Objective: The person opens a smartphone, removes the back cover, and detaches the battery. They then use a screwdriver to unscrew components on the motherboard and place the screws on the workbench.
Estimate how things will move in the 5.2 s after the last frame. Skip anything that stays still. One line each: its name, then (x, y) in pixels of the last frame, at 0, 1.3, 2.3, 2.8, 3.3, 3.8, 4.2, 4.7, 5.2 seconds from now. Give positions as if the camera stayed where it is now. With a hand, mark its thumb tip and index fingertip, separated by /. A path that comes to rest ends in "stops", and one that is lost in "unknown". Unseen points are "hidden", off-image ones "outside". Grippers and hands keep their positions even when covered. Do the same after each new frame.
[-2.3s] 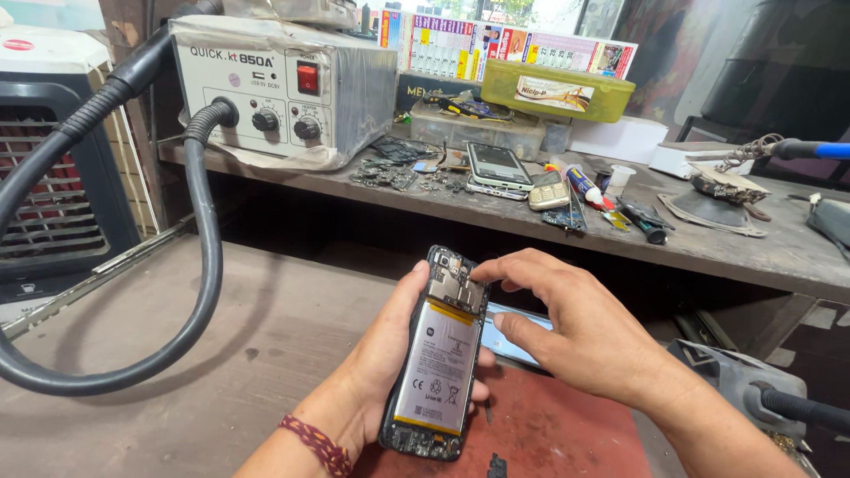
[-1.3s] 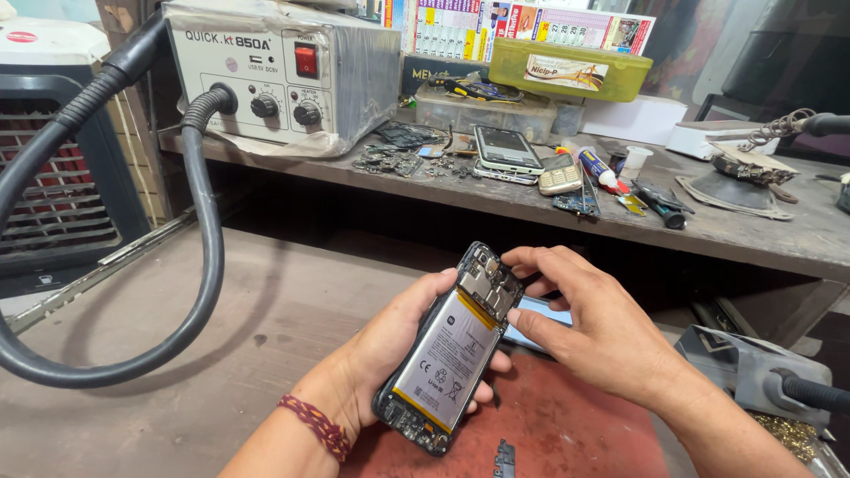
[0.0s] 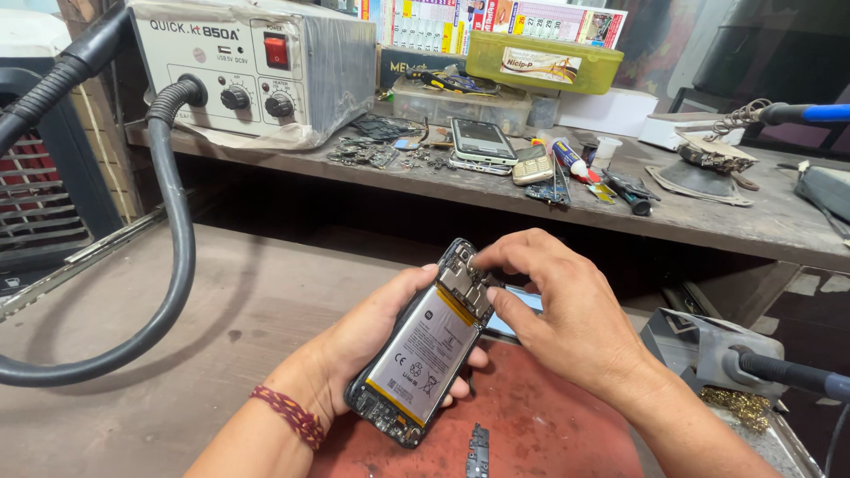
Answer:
left hand: (427, 263)/(484, 315) (409, 256)/(460, 304) (423, 262)/(473, 316) (427, 262)/(473, 319) (432, 262)/(480, 318) (436, 267)/(477, 319) (437, 280)/(484, 328) (437, 286)/(490, 329) (435, 287)/(484, 329)
right hand: (492, 296)/(480, 260) (487, 384)/(460, 362) (502, 297)/(489, 241) (502, 315)/(469, 242) (492, 309)/(473, 231) (492, 309)/(461, 240) (489, 297)/(475, 259) (498, 287)/(489, 260) (496, 294)/(487, 259)

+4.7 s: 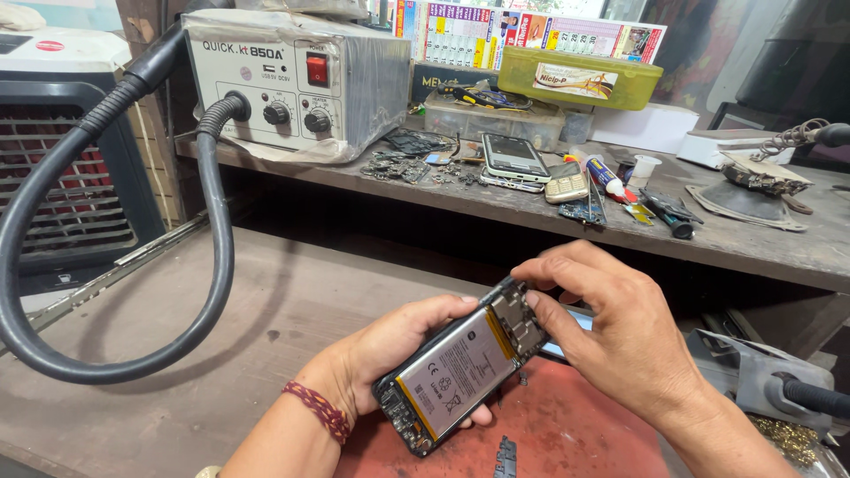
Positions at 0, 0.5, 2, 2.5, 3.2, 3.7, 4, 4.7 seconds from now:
opened black smartphone: (461, 365) (461, 362) (444, 355) (441, 331) (411, 281) (417, 294) (425, 300) (456, 363)
silver battery with yellow edges: (456, 372) (456, 370) (450, 365) (525, 342) (460, 357) (462, 367) stops
left hand: (469, 299)/(520, 344) (467, 300)/(514, 344) (452, 286)/(500, 330) (440, 266)/(486, 305) (391, 225)/(438, 259) (395, 233)/(457, 253) (405, 238)/(467, 266) (459, 282)/(514, 356)
right hand: (531, 302)/(523, 275) (528, 310)/(520, 275) (490, 340)/(484, 313) (548, 289)/(544, 272) (497, 347)/(472, 305) (531, 379)/(490, 384) (514, 390)/(460, 382) (535, 300)/(521, 271)

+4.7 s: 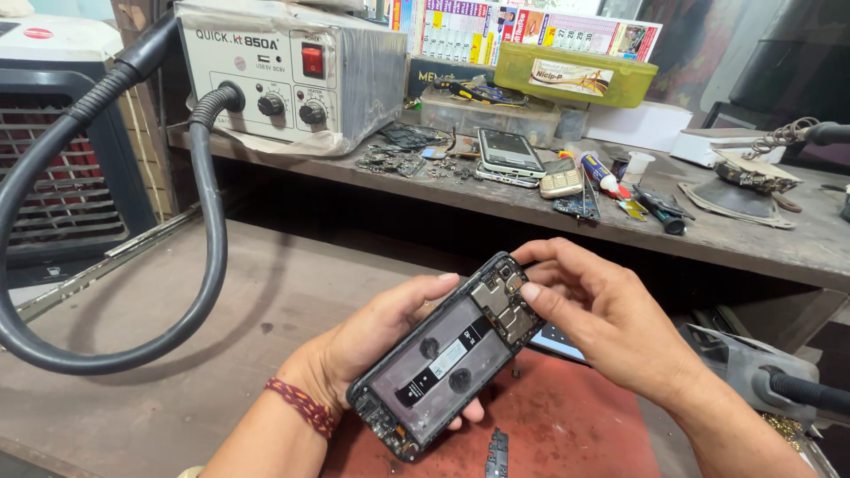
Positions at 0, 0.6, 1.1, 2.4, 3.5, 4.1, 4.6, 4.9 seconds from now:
opened black smartphone: (448, 356) (444, 360) (445, 366) (446, 374) (459, 362) (460, 369) (456, 365) (453, 366)
left hand: (451, 275)/(506, 348) (454, 279)/(497, 355) (460, 302)/(492, 352) (462, 312)/(487, 363) (450, 316)/(486, 287) stops
right hand: (527, 293)/(513, 264) (488, 330)/(511, 259) (491, 319)/(510, 274) (504, 319)/(511, 292) (531, 329)/(502, 279) (500, 350)/(508, 277) (504, 343)/(500, 279) (485, 366)/(460, 336)

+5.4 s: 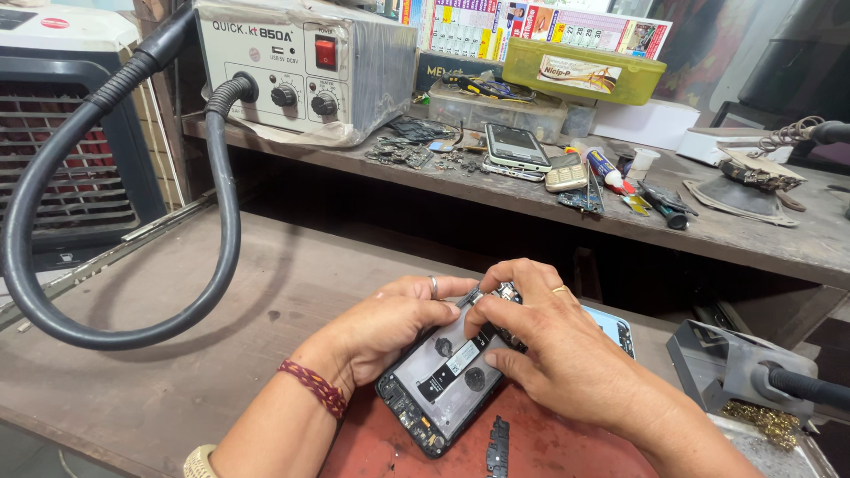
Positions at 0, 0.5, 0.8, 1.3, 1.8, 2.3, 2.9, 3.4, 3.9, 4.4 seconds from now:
opened black smartphone: (460, 364) (458, 366) (458, 365) (457, 365) (445, 329) (445, 318) (457, 310) (467, 303) (529, 348) (533, 368)
left hand: (456, 313)/(492, 294) (457, 316)/(493, 296) (457, 316)/(493, 296) (456, 315)/(492, 295) (438, 289)/(455, 259) (429, 282)/(446, 253) (439, 277)/(439, 261) (457, 277)/(459, 260) (451, 293)/(476, 281) (456, 310)/(484, 298)
right hand: (490, 366)/(473, 331) (485, 367)/(476, 341) (484, 351)/(477, 336) (478, 352)/(473, 333) (441, 404)/(427, 375) (419, 394)/(421, 381) (506, 394)/(508, 376) (470, 384)/(484, 251) (552, 408)/(498, 281) (541, 429)/(503, 295)

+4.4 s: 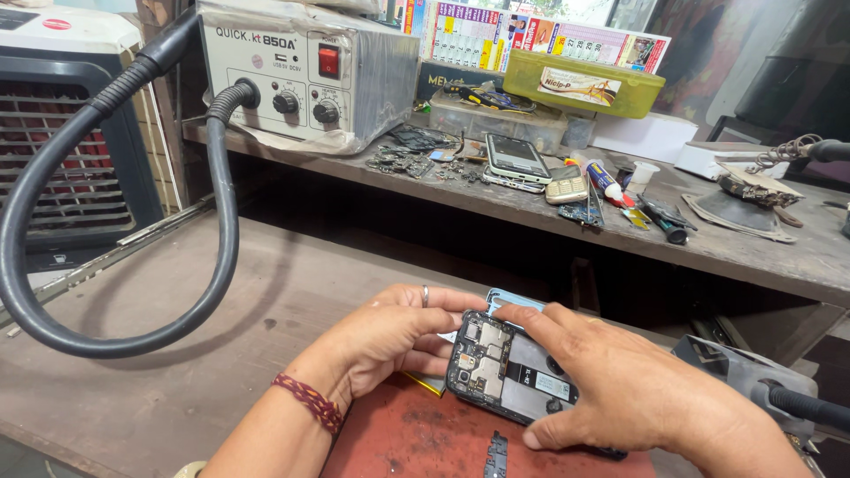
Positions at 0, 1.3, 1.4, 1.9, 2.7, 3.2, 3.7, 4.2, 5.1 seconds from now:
opened black smartphone: (534, 381) (537, 390) (545, 393) (557, 381) (562, 380) (553, 386) (549, 394) (548, 405) (547, 407)
silver battery with yellow edges: (429, 374) (429, 374) (429, 374) (443, 343) (432, 323) (437, 301) (413, 306) stops
left hand: (457, 321)/(484, 310) (458, 324)/(482, 312) (444, 299)/(459, 286) (453, 369)/(453, 297) (439, 345)/(437, 285) (432, 318)/(443, 275) (485, 392)/(500, 319) (477, 419)/(504, 323) (471, 422)/(500, 331)
right hand: (541, 444)/(504, 306) (519, 337)/(503, 322) (521, 338)/(508, 327) (534, 320)/(523, 312) (535, 320)/(524, 312) (530, 328)/(518, 320) (529, 346)/(514, 329) (527, 387)/(496, 371) (520, 400)/(505, 380)

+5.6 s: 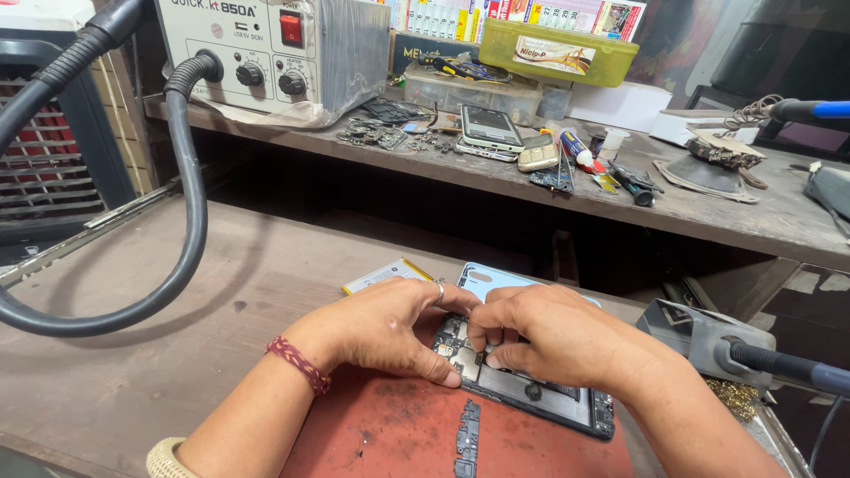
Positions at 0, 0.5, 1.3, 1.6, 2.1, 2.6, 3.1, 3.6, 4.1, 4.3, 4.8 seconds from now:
left hand: (449, 391)/(477, 310) (450, 390)/(479, 312) (446, 393)/(478, 316) (449, 392)/(477, 325) (449, 392)/(468, 333) (448, 389)/(477, 311) (451, 390)/(480, 310) (450, 390)/(476, 311) (444, 392)/(476, 312) (444, 399)/(482, 316) (446, 302)/(438, 301)
right hand: (502, 369)/(482, 347) (498, 369)/(481, 348) (481, 357)/(494, 343) (478, 360)/(482, 337) (481, 367)/(476, 333) (499, 345)/(474, 332) (502, 366)/(477, 345) (517, 352)/(502, 336) (515, 352)/(480, 337) (504, 349)/(480, 329) (509, 334)/(502, 325)

